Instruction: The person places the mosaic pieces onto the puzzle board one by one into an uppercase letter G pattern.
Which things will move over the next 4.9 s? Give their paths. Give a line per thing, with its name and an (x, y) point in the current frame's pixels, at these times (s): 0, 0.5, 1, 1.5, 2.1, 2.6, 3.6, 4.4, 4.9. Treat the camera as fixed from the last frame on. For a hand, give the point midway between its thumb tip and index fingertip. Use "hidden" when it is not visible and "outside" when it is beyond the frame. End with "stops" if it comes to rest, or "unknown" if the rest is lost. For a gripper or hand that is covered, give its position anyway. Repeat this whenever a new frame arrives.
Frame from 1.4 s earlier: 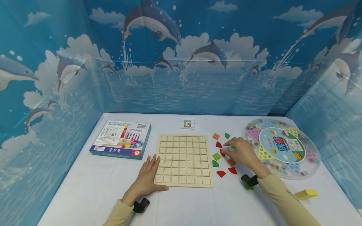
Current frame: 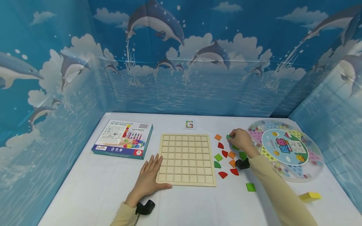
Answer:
dark green quarter-circle tile: (228, 137) (223, 134) (189, 141) (173, 143) stops
light green square tile: (218, 158) (218, 158) (218, 158) (218, 158) (218, 158) (218, 158) (218, 158) (220, 158) (207, 150)
right hand: (235, 139) (226, 134) (195, 141) (180, 142) (179, 142) (179, 143) (222, 154) (226, 158) (212, 151)

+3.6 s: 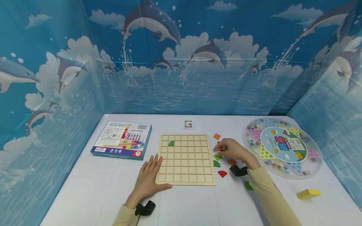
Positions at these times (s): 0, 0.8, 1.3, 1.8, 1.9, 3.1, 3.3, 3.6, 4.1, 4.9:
light green square tile: (218, 157) (219, 157) (206, 150) (180, 144) (179, 143) stops
right hand: (221, 153) (225, 157) (211, 150) (187, 143) (186, 143) (185, 142) (185, 142) (191, 140) (216, 134) (224, 137)

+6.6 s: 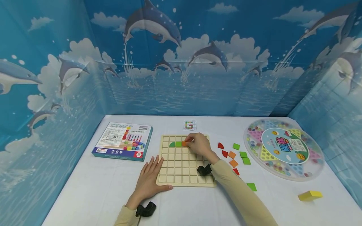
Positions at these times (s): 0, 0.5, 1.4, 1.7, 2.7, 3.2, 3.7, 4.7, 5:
dark green quarter-circle tile: (217, 165) (217, 165) (217, 165) (217, 165) (217, 164) (219, 165) (210, 152) (191, 144) (191, 144)
right hand: (191, 143) (192, 143) (193, 143) (204, 138) (222, 165) (225, 166) (216, 154) (197, 143) (196, 143)

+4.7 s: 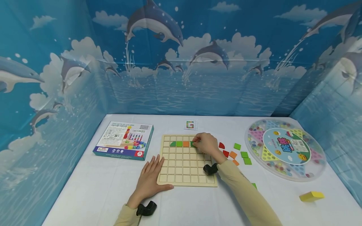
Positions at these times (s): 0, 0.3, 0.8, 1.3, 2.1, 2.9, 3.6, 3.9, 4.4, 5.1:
light green square tile: (238, 146) (238, 146) (238, 146) (238, 146) (237, 146) (234, 145) (218, 141) (195, 146) (174, 149) (172, 149)
right hand: (198, 143) (197, 143) (198, 144) (204, 144) (241, 145) (241, 146) (222, 142) (200, 146) (181, 148) (180, 148)

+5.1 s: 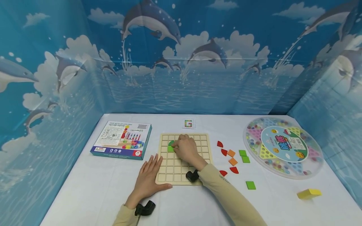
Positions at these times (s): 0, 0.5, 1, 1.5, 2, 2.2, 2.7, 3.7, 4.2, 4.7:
orange square tile: (231, 153) (231, 153) (231, 153) (231, 153) (231, 152) (230, 151) (209, 149) (170, 156) stops
right hand: (178, 147) (179, 149) (198, 145) (234, 151) (236, 153) (235, 151) (213, 150) (176, 155) (177, 156) (187, 159)

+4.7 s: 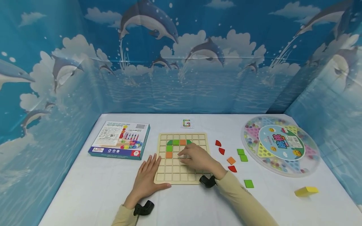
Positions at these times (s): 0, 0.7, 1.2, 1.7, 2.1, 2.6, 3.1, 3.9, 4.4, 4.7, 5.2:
light green square tile: (249, 183) (249, 183) (249, 183) (248, 182) (232, 178) (187, 164) (169, 161) stops
right hand: (186, 159) (239, 173) (253, 185) (253, 186) (237, 179) (194, 165) (175, 161) (175, 161) (183, 163) (208, 155) (228, 152)

